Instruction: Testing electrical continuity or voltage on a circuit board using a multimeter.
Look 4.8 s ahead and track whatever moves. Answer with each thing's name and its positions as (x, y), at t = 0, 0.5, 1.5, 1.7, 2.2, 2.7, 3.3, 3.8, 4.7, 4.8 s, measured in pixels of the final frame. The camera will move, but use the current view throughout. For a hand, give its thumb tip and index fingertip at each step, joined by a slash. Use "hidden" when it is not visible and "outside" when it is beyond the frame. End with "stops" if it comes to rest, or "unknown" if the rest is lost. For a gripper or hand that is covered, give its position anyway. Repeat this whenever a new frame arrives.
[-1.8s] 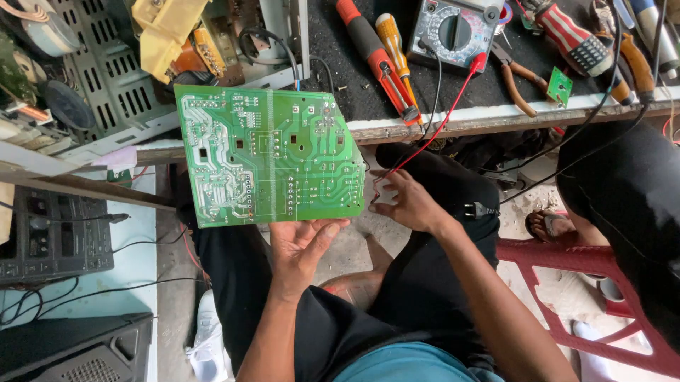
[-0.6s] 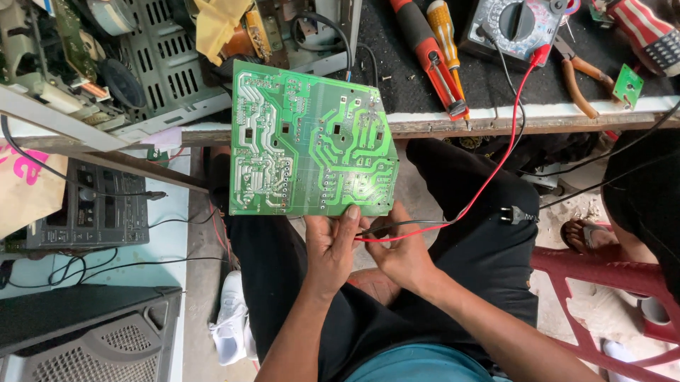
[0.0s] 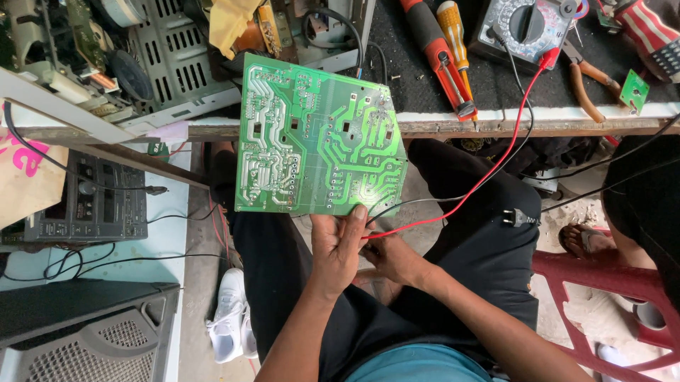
large green circuit board: (317, 138) (315, 136) (308, 144) (306, 143) (307, 141) (309, 141) (315, 140) (307, 143) stops
red multimeter probe: hidden (479, 257) (359, 214) (349, 218) (337, 219) (353, 275) (353, 261) (376, 256) (433, 250) (440, 244)
black multimeter probe: hidden (472, 269) (409, 336) (392, 337) (381, 333) (385, 344) (348, 248) (335, 233) (291, 219) (291, 219)
left hand: (361, 212)/(341, 181) (357, 209)/(342, 182) (336, 204)/(278, 183) (318, 207)/(283, 190) (312, 210)/(258, 195) (325, 223)/(249, 205) (343, 256)/(364, 229) (333, 241)/(346, 225) (300, 220)/(295, 209) (300, 220)/(296, 210)
right hand: (365, 254)/(367, 254) (507, 262)/(496, 264) (387, 293)/(366, 263) (358, 289)/(352, 262) (351, 287)/(338, 261) (361, 287)/(350, 268) (353, 259)/(378, 257) (379, 236)/(370, 215) (443, 269)/(416, 201) (459, 272)/(428, 198)

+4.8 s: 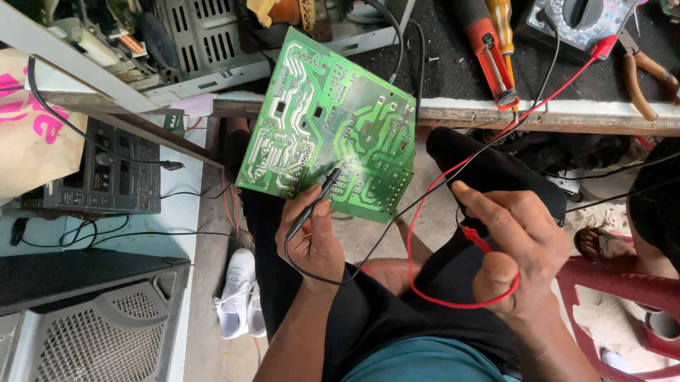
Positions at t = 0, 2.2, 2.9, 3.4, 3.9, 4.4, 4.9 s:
red multimeter probe: (477, 240) hidden (452, 214) (456, 214) stops
right hand: (502, 271)/(463, 190) outside (439, 207)/(436, 192) (446, 206)/(441, 191) (446, 205)/(435, 189) stops

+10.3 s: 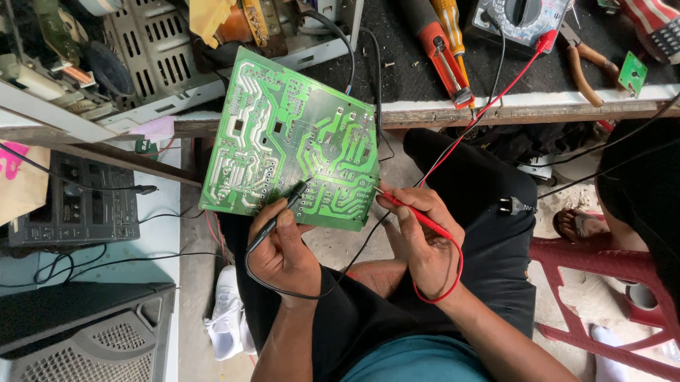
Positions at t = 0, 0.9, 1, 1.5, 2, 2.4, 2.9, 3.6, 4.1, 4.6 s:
right hand: (402, 207)/(395, 194) (402, 214)/(396, 202) (401, 215)/(393, 203) (405, 214)/(392, 207) stops

